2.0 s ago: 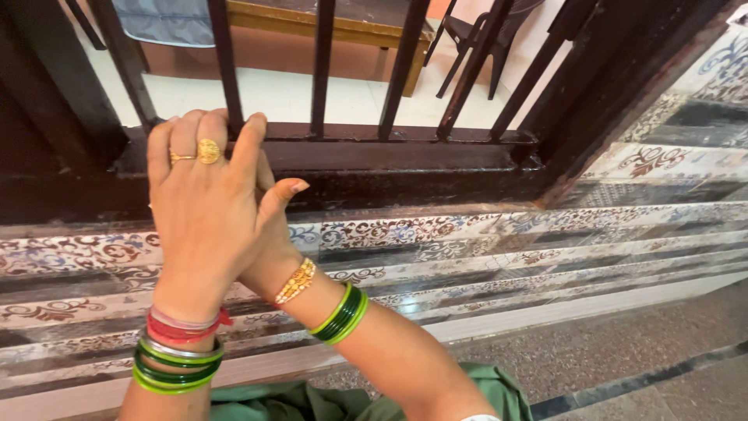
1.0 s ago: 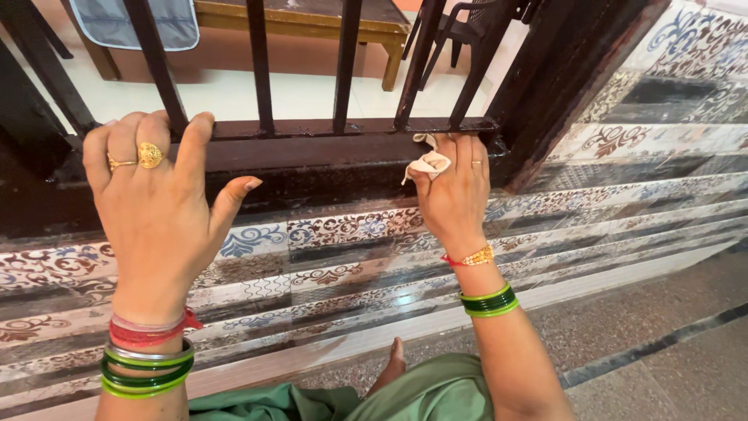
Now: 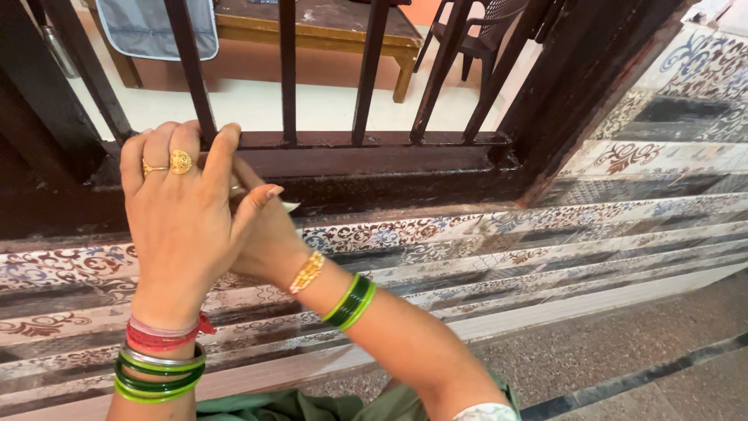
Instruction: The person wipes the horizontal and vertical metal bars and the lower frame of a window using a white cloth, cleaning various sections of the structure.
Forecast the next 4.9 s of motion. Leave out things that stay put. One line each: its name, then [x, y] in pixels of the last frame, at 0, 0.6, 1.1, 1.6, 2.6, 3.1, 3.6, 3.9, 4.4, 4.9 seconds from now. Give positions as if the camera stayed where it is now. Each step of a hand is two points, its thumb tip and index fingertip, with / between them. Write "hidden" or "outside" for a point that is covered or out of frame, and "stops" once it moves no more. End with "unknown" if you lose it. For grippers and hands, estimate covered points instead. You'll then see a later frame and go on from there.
small white cloth: [267, 201] [404, 181] [392, 187] [274, 201] [282, 170] [287, 151] [510, 157] [478, 140] [475, 150] [470, 155]
left hand: [276, 185]/[227, 126] [279, 180]/[228, 129] [281, 180]/[222, 129] [276, 185]/[228, 126] [276, 178]/[219, 133] [267, 182]/[215, 140] stops
right hand: [191, 232]/[189, 182] [381, 196]/[403, 148] [319, 188]/[356, 167] [184, 236]/[181, 188] [409, 149]/[426, 171] [303, 193]/[289, 155] [536, 131]/[524, 116] [497, 139]/[494, 115] [490, 151]/[484, 129] [485, 160]/[481, 131]

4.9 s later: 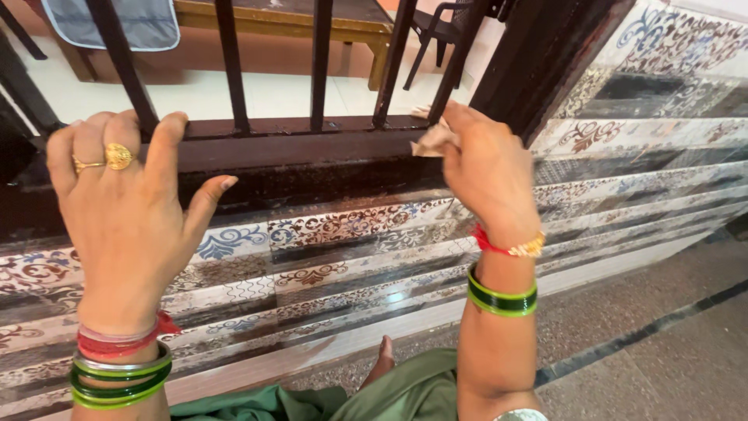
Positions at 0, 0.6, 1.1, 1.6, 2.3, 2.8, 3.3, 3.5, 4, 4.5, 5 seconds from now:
small white cloth: [435, 137] [441, 126] [447, 122] [397, 125] [392, 115] [393, 118] [393, 125] [381, 126] [386, 125] [386, 128] [353, 97]
left hand: [221, 178]/[165, 137] [219, 174]/[162, 135] [222, 174]/[163, 134] [224, 173]/[167, 125] [226, 173]/[172, 115] [225, 172]/[170, 115] [223, 171]/[164, 125] [222, 170]/[163, 123] [219, 172]/[162, 123] [221, 173]/[168, 117] [219, 174]/[165, 117]
right hand: [450, 142]/[444, 111] [448, 129]/[445, 108] [456, 125]/[451, 100] [419, 122]/[406, 88] [413, 128]/[412, 83] [418, 136]/[399, 106] [412, 120]/[402, 96] [399, 122]/[390, 97] [402, 129]/[390, 106] [403, 134]/[390, 105] [379, 126]/[357, 77]

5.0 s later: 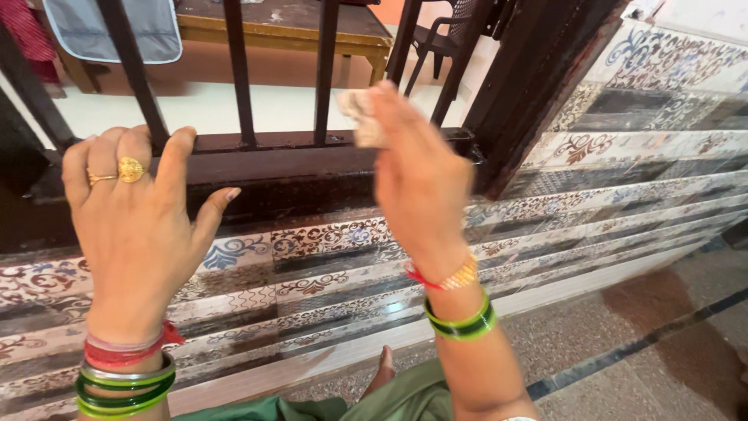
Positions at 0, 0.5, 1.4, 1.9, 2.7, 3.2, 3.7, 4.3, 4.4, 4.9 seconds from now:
small white cloth: [362, 117] [333, 155] [332, 140] stops
right hand: [386, 144]/[367, 99] [351, 168]/[331, 125] [351, 175]/[335, 133] [355, 176]/[336, 134] [353, 179]/[334, 132] [351, 175]/[335, 133] [358, 181]/[339, 130] [355, 178]/[338, 130] [353, 175]/[338, 129] [358, 187]/[339, 133]

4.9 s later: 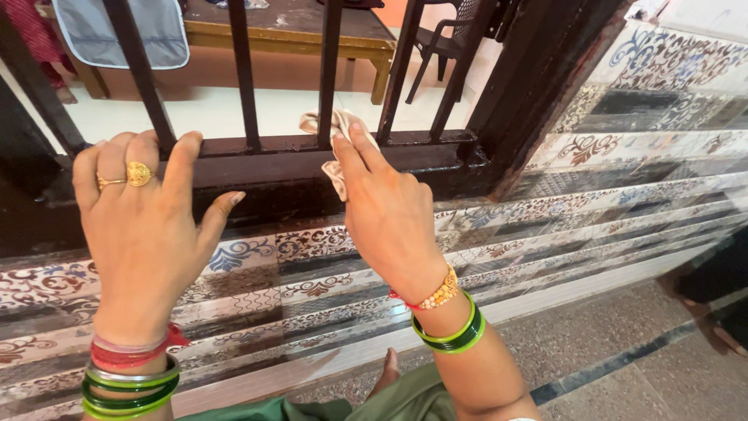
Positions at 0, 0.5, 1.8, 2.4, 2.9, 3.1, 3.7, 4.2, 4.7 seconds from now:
small white cloth: [335, 143] [334, 143] [281, 133] [268, 147] [283, 143] [272, 172] [287, 171] [302, 169] [324, 181]
left hand: [237, 191]/[190, 138] [237, 191]/[189, 137] [253, 196]/[194, 140] [251, 197]/[193, 142] [254, 200]/[197, 140] [254, 197]/[194, 143] [256, 208]/[185, 152] stops
right hand: [361, 188]/[342, 135] [358, 185]/[341, 134] [294, 178]/[276, 125] [292, 190]/[276, 134] [308, 193]/[295, 140] [285, 215]/[278, 172] [294, 204]/[272, 160] [292, 203]/[284, 157] [337, 185]/[326, 172]

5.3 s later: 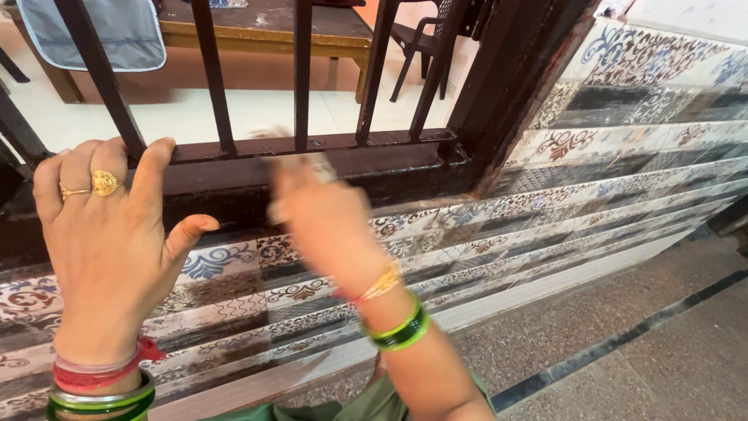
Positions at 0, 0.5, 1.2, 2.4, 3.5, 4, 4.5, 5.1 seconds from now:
small white cloth: [302, 175] [320, 189] [237, 185] [331, 176] [364, 167] [204, 171] [369, 195] [542, 93]
right hand: [298, 207]/[286, 166] [321, 198]/[323, 183] [228, 244]/[198, 178] [327, 185]/[341, 157] [331, 201]/[370, 175] [230, 231]/[205, 163] [389, 173]/[388, 158] [549, 110]/[558, 102]

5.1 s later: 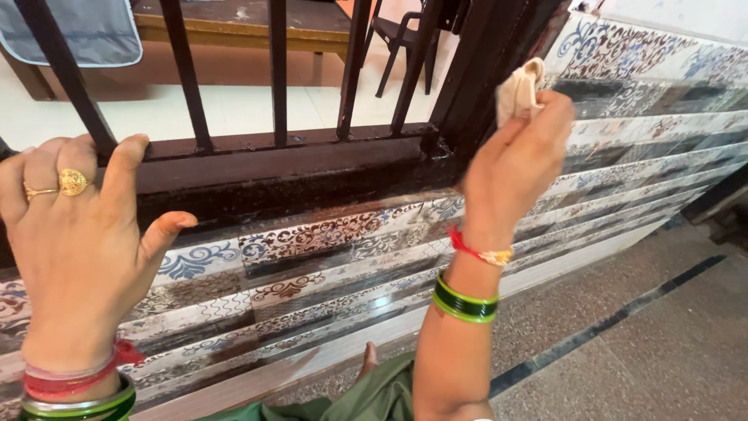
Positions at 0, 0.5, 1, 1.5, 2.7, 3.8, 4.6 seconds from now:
small white cloth: [519, 94] [442, 105] [458, 69] [473, 33] [449, 144] [280, 170] [196, 180]
right hand: [525, 110]/[535, 102] [468, 92]/[481, 61] unknown

